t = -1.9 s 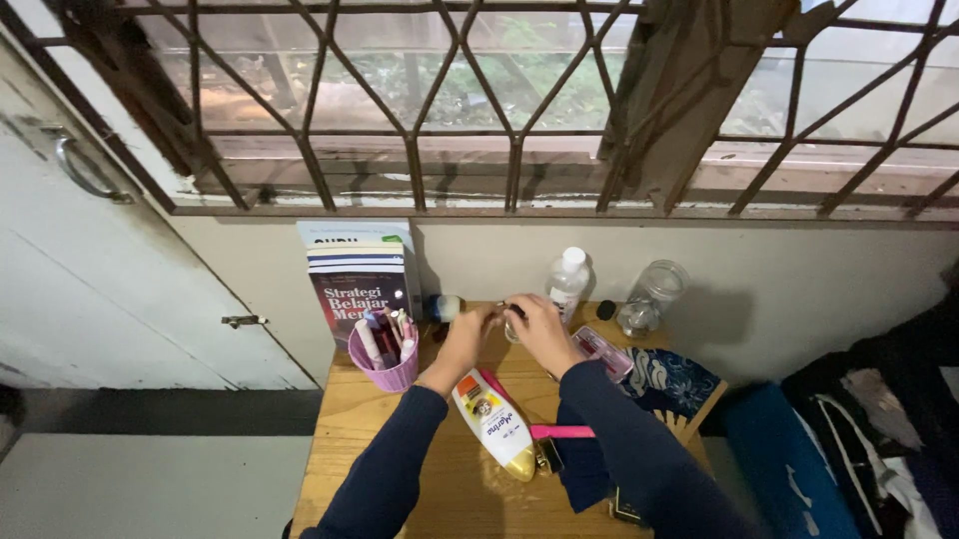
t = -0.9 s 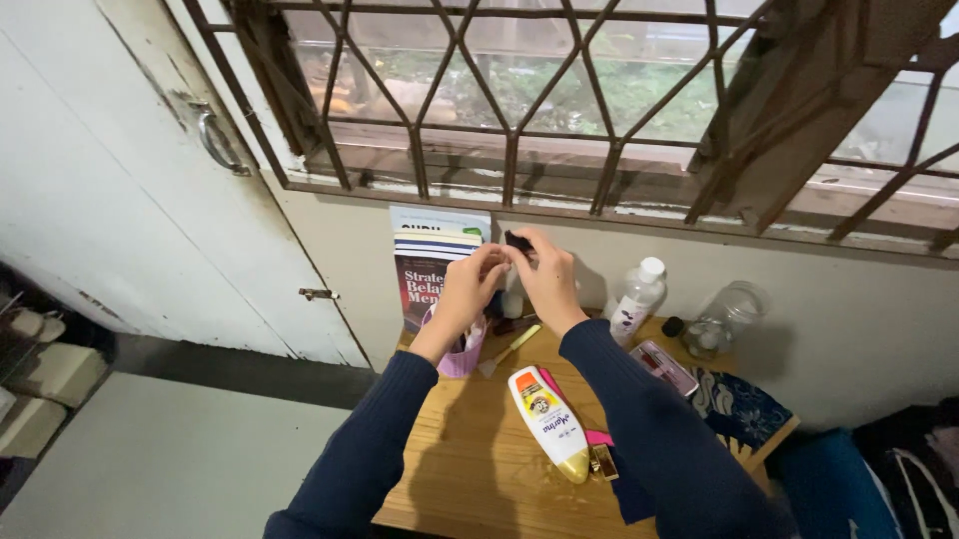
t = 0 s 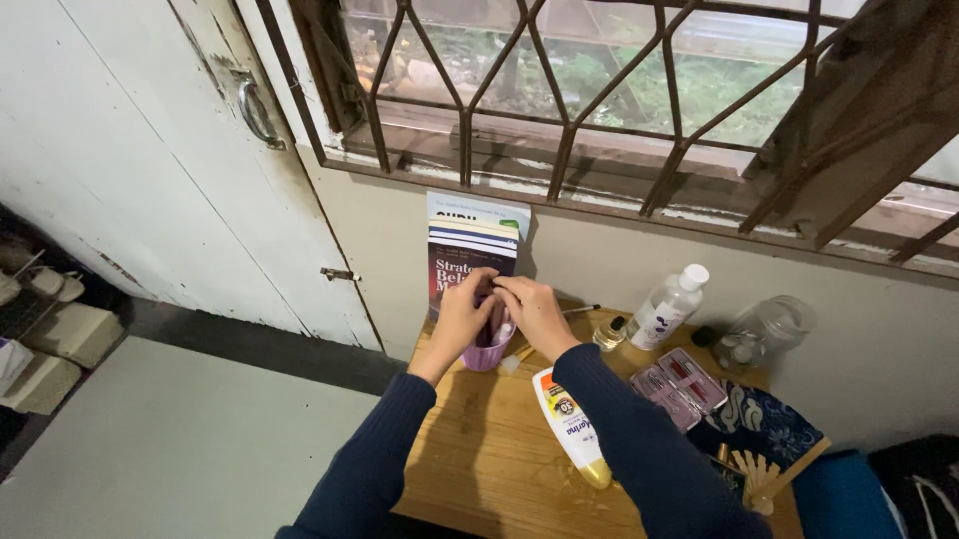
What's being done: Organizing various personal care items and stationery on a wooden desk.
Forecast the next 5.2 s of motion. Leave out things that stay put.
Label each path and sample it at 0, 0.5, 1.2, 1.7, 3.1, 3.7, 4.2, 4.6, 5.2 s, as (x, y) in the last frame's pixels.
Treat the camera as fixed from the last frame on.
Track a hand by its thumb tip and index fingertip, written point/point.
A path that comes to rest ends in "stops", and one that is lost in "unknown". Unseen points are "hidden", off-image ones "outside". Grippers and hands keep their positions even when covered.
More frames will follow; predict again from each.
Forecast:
long hot-pink cosmetic tube: (631, 449) (631, 449) (631, 449) (631, 449) (631, 449) (626, 430) (624, 395) (590, 313) (514, 283)
left hand: (495, 296)/(493, 272) (488, 297)/(489, 283) (491, 296)/(491, 293) (510, 292)/(509, 279) (631, 429)/(632, 393) (622, 436)/(619, 425) (624, 393)/(648, 369) (588, 308)/(600, 299) (516, 254)/(519, 241)
right hand: (499, 292)/(496, 280) (501, 295)/(498, 290) (506, 296)/(504, 290) (519, 294)/(522, 280) (644, 401)/(638, 383) (644, 435)/(644, 423) (629, 403)/(628, 391) (594, 323)/(599, 310) (519, 275)/(522, 251)

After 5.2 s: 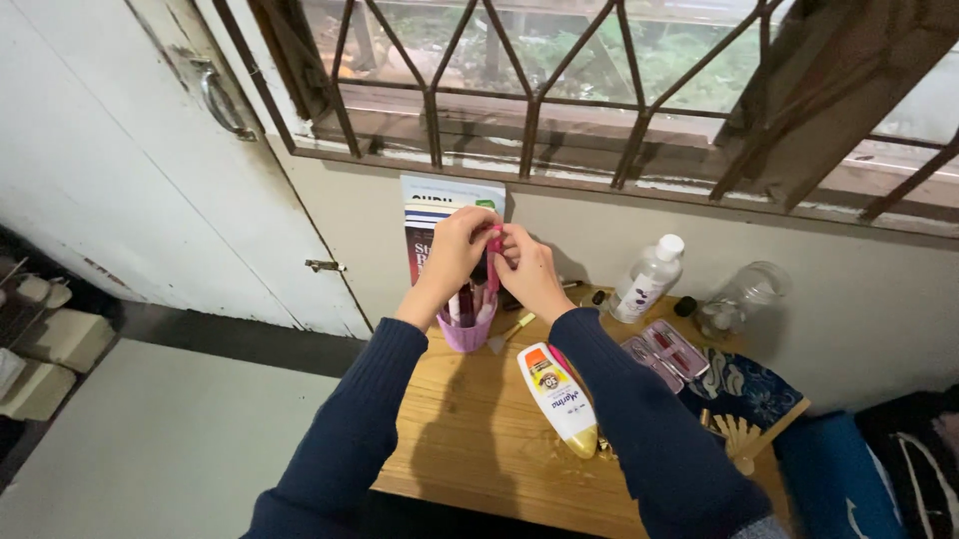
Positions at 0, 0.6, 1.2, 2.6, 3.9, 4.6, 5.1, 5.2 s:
long hot-pink cosmetic tube: (493, 262) (474, 291) (470, 310) hidden (467, 309) stops
left hand: (491, 232)/(494, 219) (473, 259)/(476, 251) (471, 287)/(470, 280) (480, 282)/(480, 259) (547, 309)/(555, 278) (522, 314)/(528, 290) (517, 322)/(525, 299) (517, 319)/(525, 299)
right hand: (497, 253)/(498, 230) (479, 264)/(480, 248) (477, 287)/(477, 276) (503, 274)/(502, 258) (572, 299)/(565, 280) (555, 299)/(544, 287) stops

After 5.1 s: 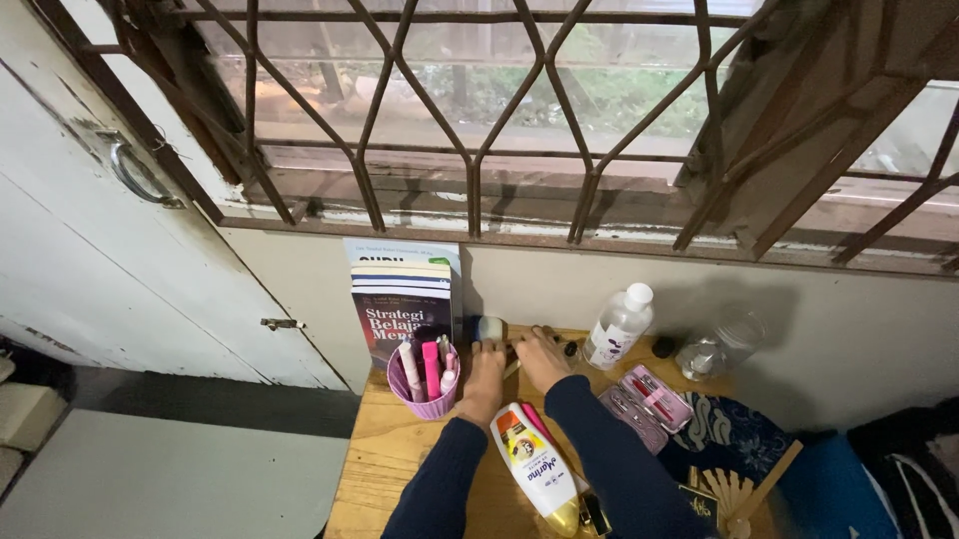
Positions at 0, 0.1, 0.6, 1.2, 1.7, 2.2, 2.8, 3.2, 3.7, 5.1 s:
dark maroon cosmetic tube: hidden hidden hidden hidden (447, 287) (409, 353) (402, 367) (403, 378) (405, 374) (400, 360)
left hand: (492, 373)/(498, 347) (491, 369)/(498, 347) (505, 364)/(503, 344) (504, 299)/(504, 277) (438, 289)/(441, 265) (401, 312)/(392, 305) (391, 349)/(381, 339) (395, 362)/(386, 352) (398, 364)/(393, 347) (472, 343)/(469, 312)
right hand: (531, 356)/(519, 345) (527, 355)/(515, 344) (520, 354)/(514, 347) (522, 307)/(516, 292) (449, 297)/(443, 270) (400, 328)/(404, 297) (402, 360)/(396, 340) (403, 373)/(397, 355) (413, 371)/(401, 351) (480, 321)/(479, 308)

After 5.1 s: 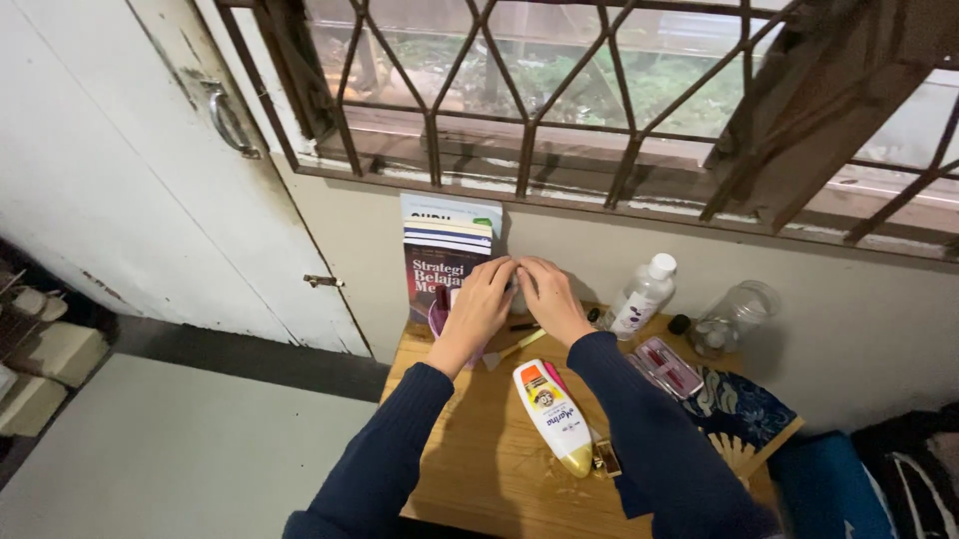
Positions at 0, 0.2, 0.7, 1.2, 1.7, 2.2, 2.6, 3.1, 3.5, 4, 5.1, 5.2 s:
yellow-handled mask brush: (515, 347) (515, 347) (515, 347) (515, 347) (545, 323) (548, 323) (548, 322) (562, 287) (548, 268) (507, 260) (440, 302) (437, 302)
left hand: (512, 290)/(513, 261) (534, 296)/(538, 265) (550, 314)/(551, 285) (544, 333)/(538, 309) (541, 342)/(538, 324) (532, 349)/(538, 327) (531, 347)/(539, 326) (543, 313)/(552, 282) (543, 271)/(546, 244) (504, 251)/(489, 222) (446, 314)/(433, 304) (443, 311)/(427, 295)
right hand: (521, 272)/(520, 262) (542, 277)/(540, 266) (559, 303)/(556, 286) (561, 317)/(560, 301) (580, 326)/(577, 326) (581, 329)/(578, 327) (566, 326)/(565, 323) (576, 311)/(571, 280) (547, 306)/(542, 284) (524, 289)/(522, 279) (442, 281)/(442, 265) (438, 278)/(437, 266)

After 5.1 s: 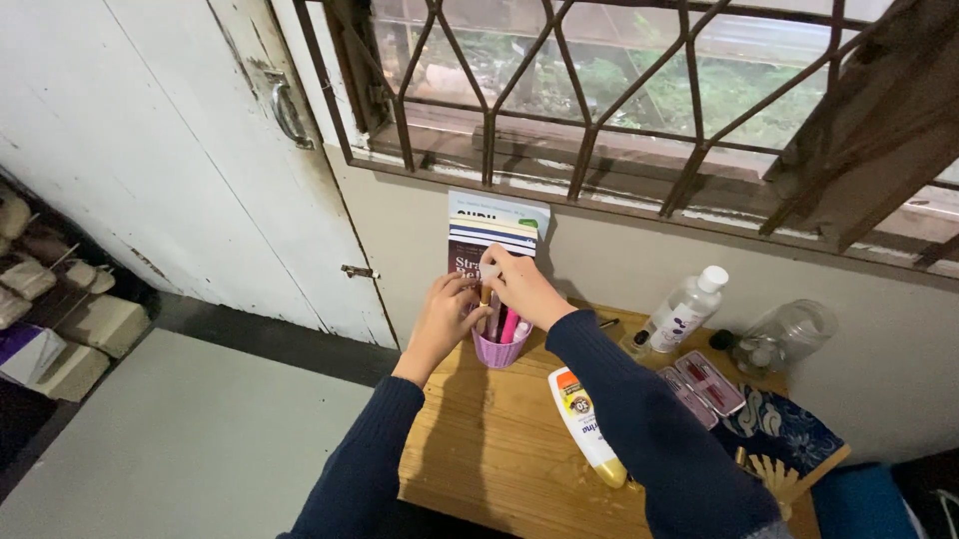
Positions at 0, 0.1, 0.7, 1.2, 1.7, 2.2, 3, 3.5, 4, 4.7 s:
yellow-handled mask brush: (485, 299) (483, 299) (489, 314) (495, 317) stops
thin black makeup brush: (602, 325) (602, 325) (602, 325) (602, 325) (602, 325) (602, 325) (602, 325) (602, 325) (588, 319) (601, 286)
left hand: (488, 312)/(475, 301) (485, 309)/(470, 292) (484, 294)/(476, 263) (490, 296)/(489, 282) (488, 295)/(489, 280) (535, 291)/(539, 270) (577, 318)/(592, 293) (567, 350)/(575, 318) (562, 361)/(567, 326) (585, 294)/(585, 288)
right hand: (488, 278)/(488, 263) (484, 276)/(483, 264) (489, 288)/(487, 288) (501, 291)/(498, 293) (513, 285)/(509, 270) (560, 276)/(557, 259) (605, 311)/(602, 294) (594, 325)/(589, 326) (588, 331)/(583, 329) (591, 305)/(586, 299)

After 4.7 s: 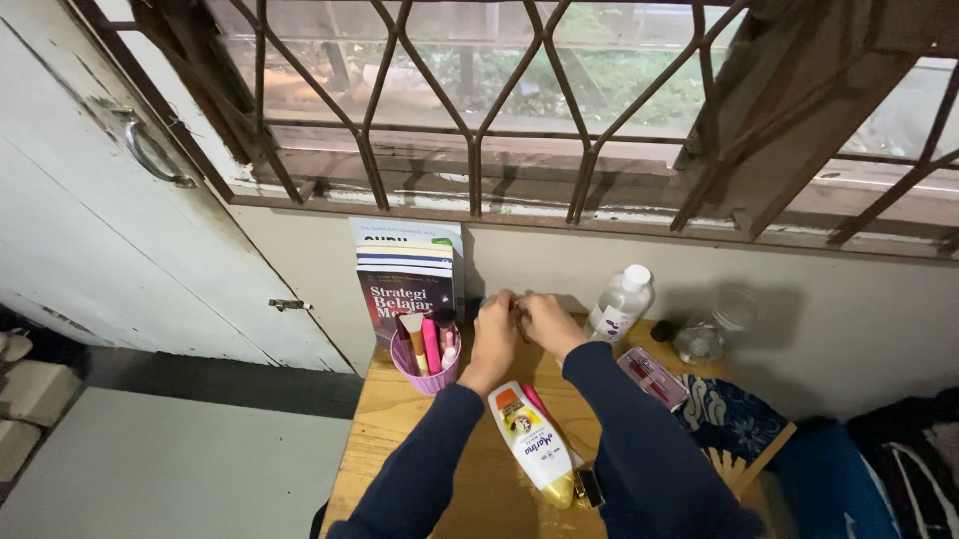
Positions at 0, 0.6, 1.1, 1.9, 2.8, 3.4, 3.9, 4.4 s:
thin black makeup brush: (515, 307) (492, 284) (423, 302) (414, 353) (424, 344) stops
left hand: (513, 308)/(512, 301) (496, 258)/(492, 241) (428, 278)/(421, 254) (411, 343)/(411, 329) (407, 336)/(416, 315) (443, 333)/(447, 313) (521, 357)/(532, 328) (539, 398)/(536, 368)
right hand: (525, 316)/(519, 310) (501, 270)/(499, 255) (439, 290)/(443, 263) (425, 345)/(424, 323) (432, 333)/(425, 308) (479, 319)/(475, 296) (556, 349)/(551, 328) (558, 398)/(559, 378)

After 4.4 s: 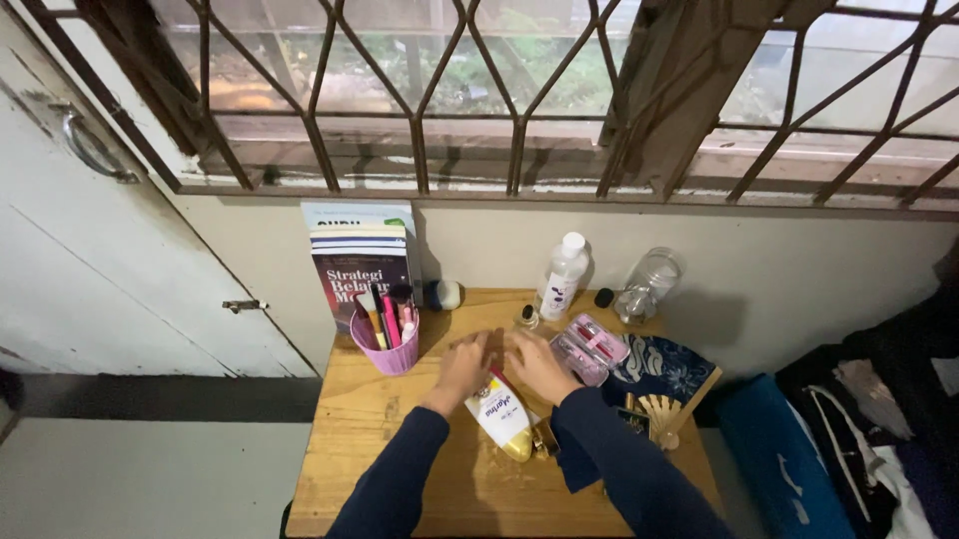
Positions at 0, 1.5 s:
small pink cosmetic tube: (498, 373) (498, 352)
left hand: (492, 356)/(488, 330) (482, 362)/(482, 350)

